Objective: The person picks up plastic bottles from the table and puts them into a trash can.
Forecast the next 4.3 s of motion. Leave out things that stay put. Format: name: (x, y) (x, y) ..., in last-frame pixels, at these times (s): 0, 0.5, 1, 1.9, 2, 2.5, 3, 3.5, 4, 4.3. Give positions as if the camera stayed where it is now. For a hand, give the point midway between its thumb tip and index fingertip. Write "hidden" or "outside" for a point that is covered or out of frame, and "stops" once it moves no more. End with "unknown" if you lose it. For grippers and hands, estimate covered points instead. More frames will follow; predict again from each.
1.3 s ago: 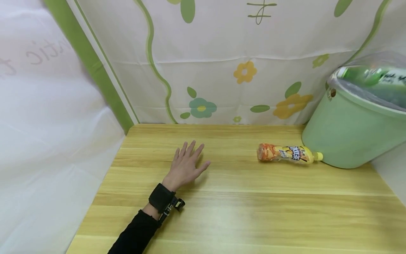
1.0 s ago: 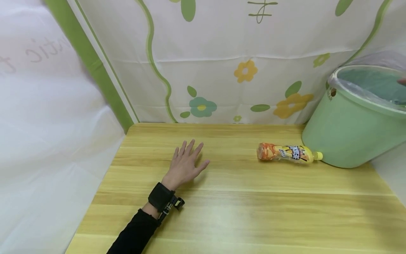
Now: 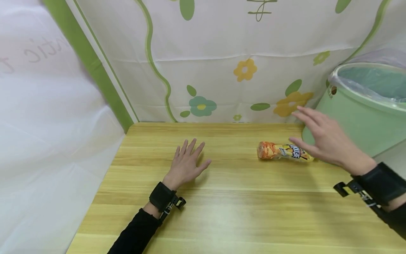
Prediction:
right hand: (294, 127) (276, 156) (275, 160) (277, 158) (277, 158) (279, 158) (281, 157) (283, 156) (286, 155) (286, 154)

